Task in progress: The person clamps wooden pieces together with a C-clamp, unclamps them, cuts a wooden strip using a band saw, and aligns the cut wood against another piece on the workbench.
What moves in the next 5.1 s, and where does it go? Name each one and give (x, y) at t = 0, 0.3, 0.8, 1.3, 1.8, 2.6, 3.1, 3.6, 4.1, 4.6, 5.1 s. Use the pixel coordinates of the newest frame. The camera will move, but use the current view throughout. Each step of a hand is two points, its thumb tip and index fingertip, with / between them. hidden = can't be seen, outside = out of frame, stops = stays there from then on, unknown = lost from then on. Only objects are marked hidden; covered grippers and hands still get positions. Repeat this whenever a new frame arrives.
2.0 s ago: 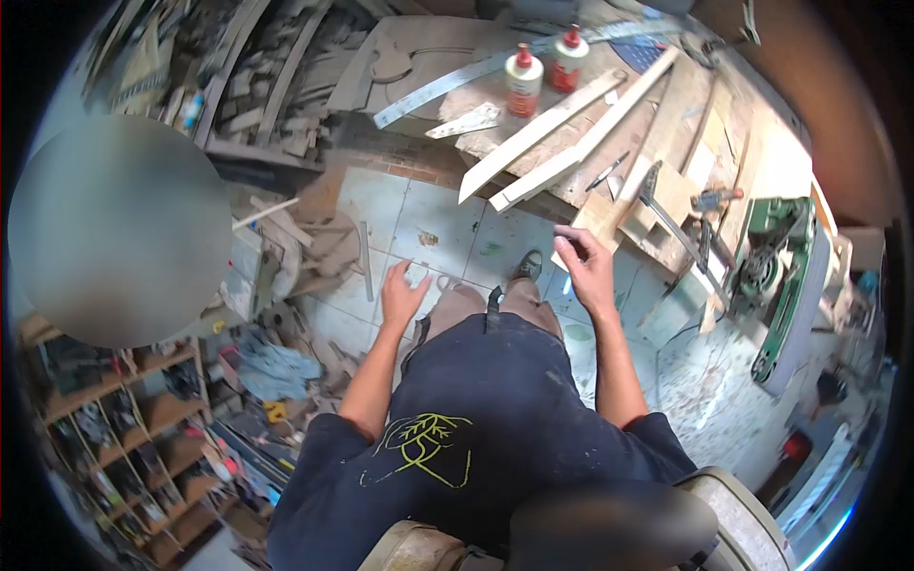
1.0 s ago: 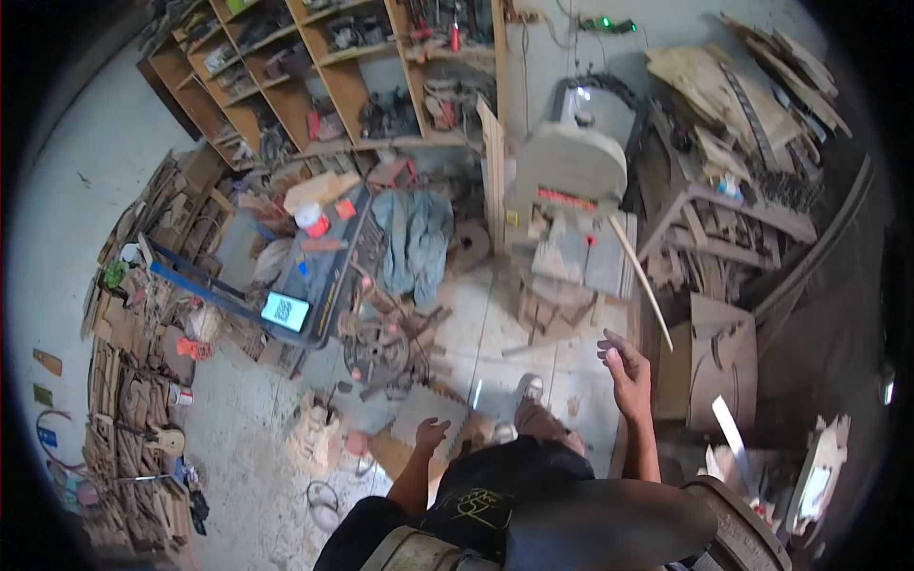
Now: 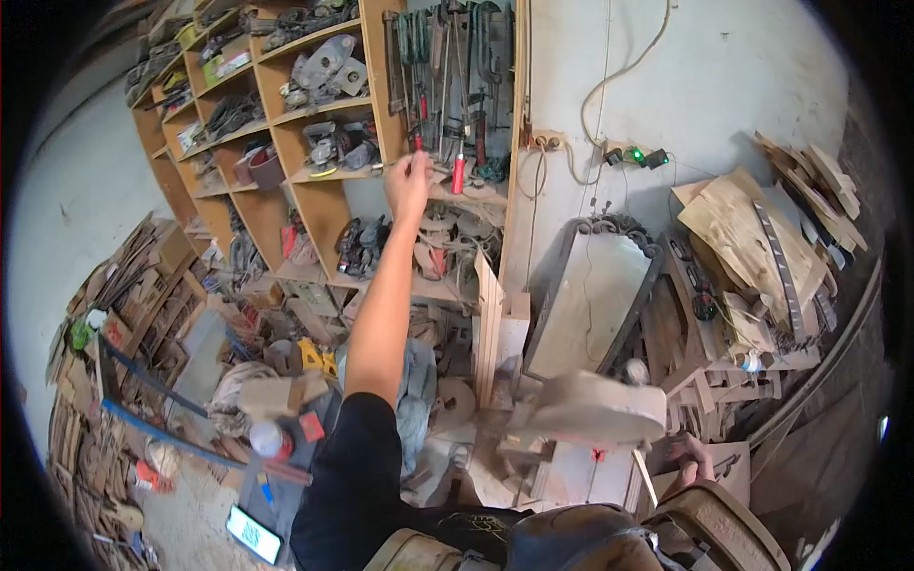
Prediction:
teal C-clamp: hidden hidden (471, 25) (483, 19) (470, 19) (729, 567) outside outside outside hidden outside
left hand: (420, 154)/(428, 161) (438, 75)/(443, 77) (470, 35)/(477, 44) (493, 22)/(490, 30) outside/(485, 3) (744, 554)/(732, 567) outside outside outside unknown
right hand: (691, 461)/(685, 439) (629, 388)/(629, 381) (645, 416)/(654, 411) (644, 419)/(650, 418) (631, 387)/(642, 378) outside unknown

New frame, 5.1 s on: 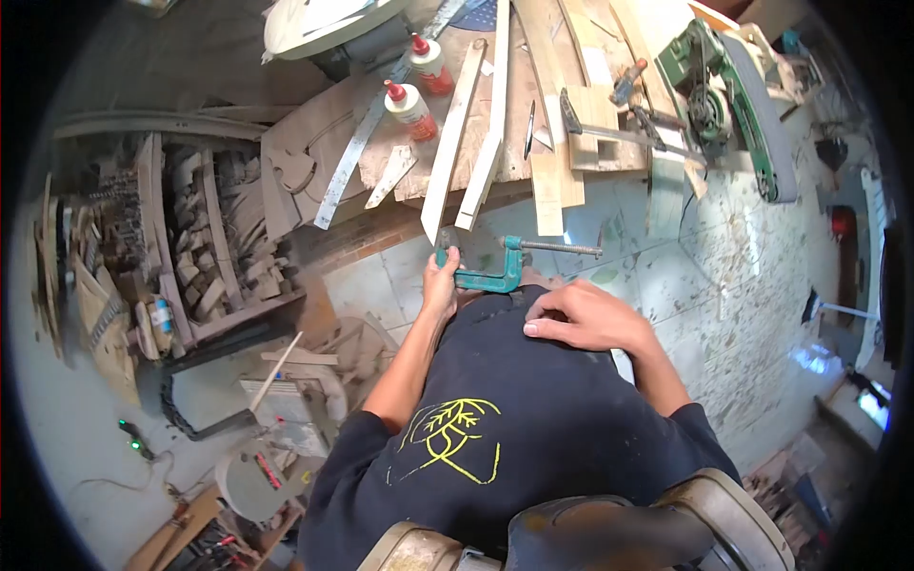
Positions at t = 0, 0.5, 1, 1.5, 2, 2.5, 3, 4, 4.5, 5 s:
teal C-clamp: (483, 280) (499, 256) (496, 233) (499, 226) (496, 217) (494, 219) (498, 218) (492, 208) stops
left hand: (453, 246)/(453, 254) (484, 236)/(489, 236) (492, 217)/(498, 210) (497, 212)/(504, 205) (496, 210)/(495, 205) (495, 214)/(493, 208) (492, 214)/(494, 205) (484, 207)/(487, 206) stops
right hand: (531, 331)/(541, 323) (498, 238)/(504, 226) (483, 197)/(486, 168) (461, 194)/(470, 170) (459, 202)/(463, 183) (462, 210)/(449, 195) (473, 203)/(456, 189) (473, 211)/(453, 201) (470, 205)/(450, 200) (469, 211)/(457, 195)

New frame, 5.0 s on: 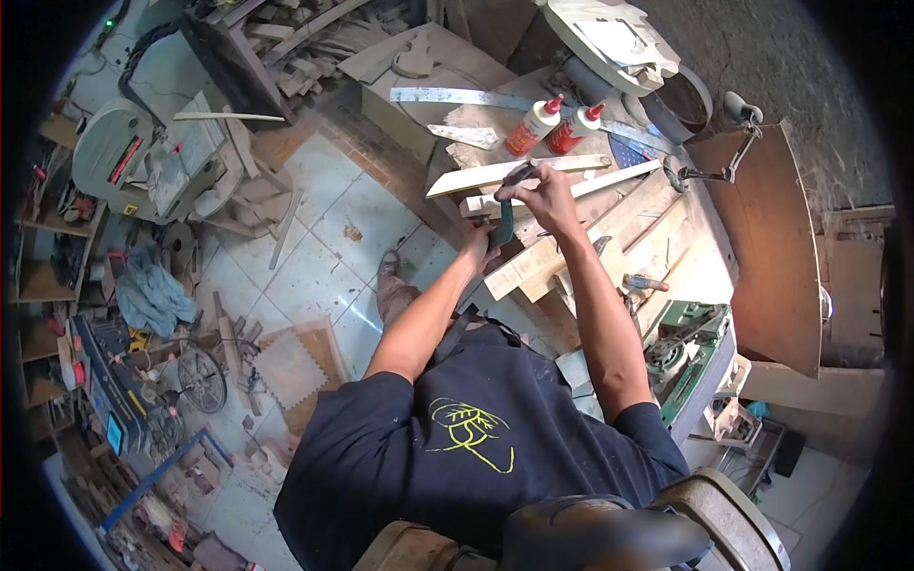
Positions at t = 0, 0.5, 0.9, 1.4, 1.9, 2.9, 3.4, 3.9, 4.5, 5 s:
right hand: (505, 195)/(511, 181) (507, 184)/(514, 171) (510, 181)/(515, 163) (510, 190)/(507, 163) (509, 195)/(502, 172) (510, 189)/(508, 170) (502, 188)/(505, 166) (505, 190)/(504, 168) (506, 194)/(509, 176) (505, 194)/(508, 179)

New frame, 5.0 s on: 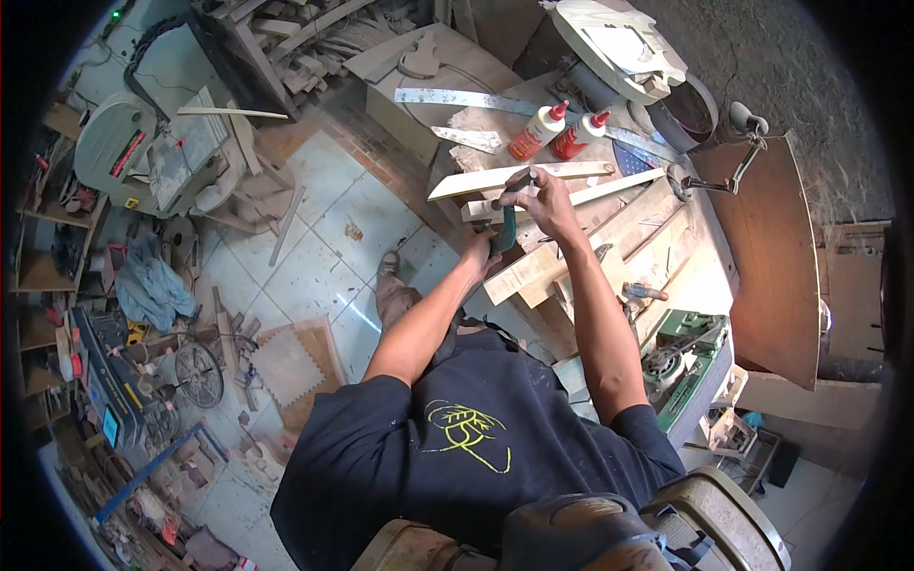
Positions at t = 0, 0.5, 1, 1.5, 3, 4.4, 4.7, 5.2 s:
right hand: (507, 201)/(510, 185) (509, 199)/(511, 185) (510, 201)/(511, 185) (506, 203)/(505, 181) (511, 209)/(504, 202) (523, 194)/(527, 187) (519, 186)/(525, 183) (520, 186)/(529, 183)

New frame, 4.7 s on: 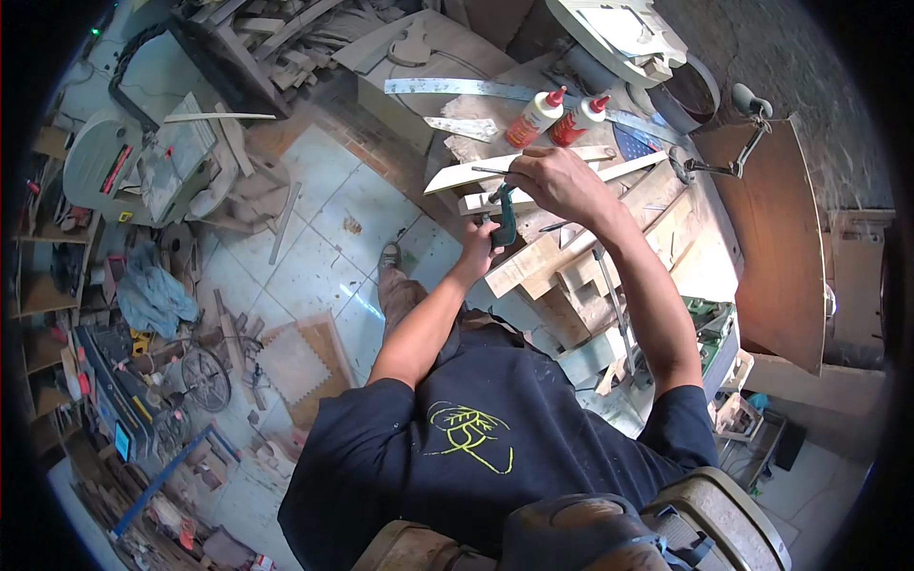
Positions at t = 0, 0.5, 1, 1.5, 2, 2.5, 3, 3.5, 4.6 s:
left hand: (496, 222)/(487, 214) (493, 222)/(491, 221) (498, 212)/(491, 190) stops
right hand: (517, 181)/(524, 178) (517, 181)/(527, 177) (519, 183)/(523, 177) (516, 180)/(528, 177) (518, 179)/(485, 152) (535, 185)/(521, 173) (531, 175)/(527, 166) (530, 175)/(524, 167) (527, 178)/(534, 168)

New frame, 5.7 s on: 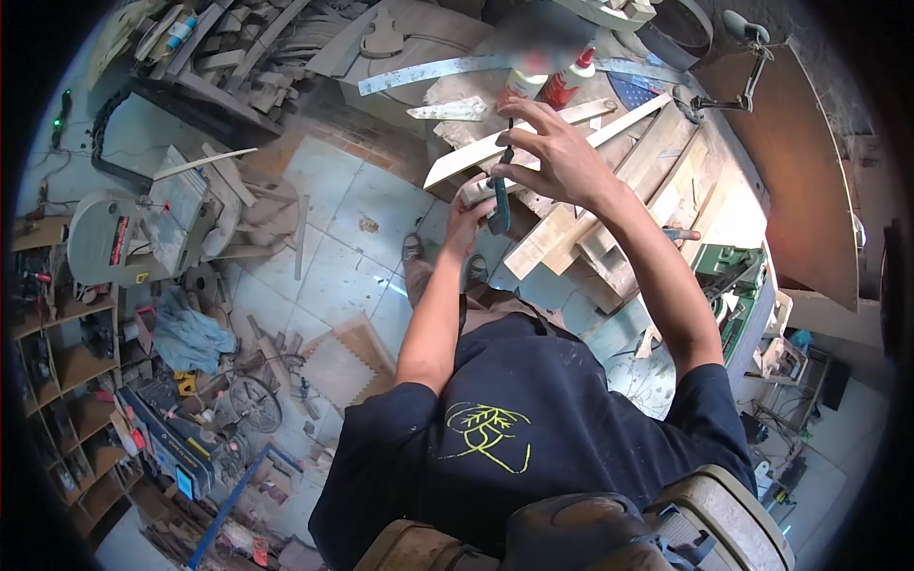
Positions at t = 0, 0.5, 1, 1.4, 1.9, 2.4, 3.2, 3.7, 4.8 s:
left hand: (494, 202)/(485, 181) (494, 200)/(488, 182) (495, 201)/(488, 185) (495, 198)/(488, 186) (488, 205)/(465, 173) (525, 207)/(512, 211) (519, 200)/(509, 202) (493, 200)/(487, 176) (493, 209)/(475, 183)
right hand: (503, 170)/(508, 144) (496, 159)/(504, 119) (502, 158)/(493, 136) (510, 164)/(487, 145) (530, 176)/(493, 149) (528, 164)/(492, 150) (516, 165)/(523, 154) (515, 171)/(516, 149) (501, 157)/(523, 143)

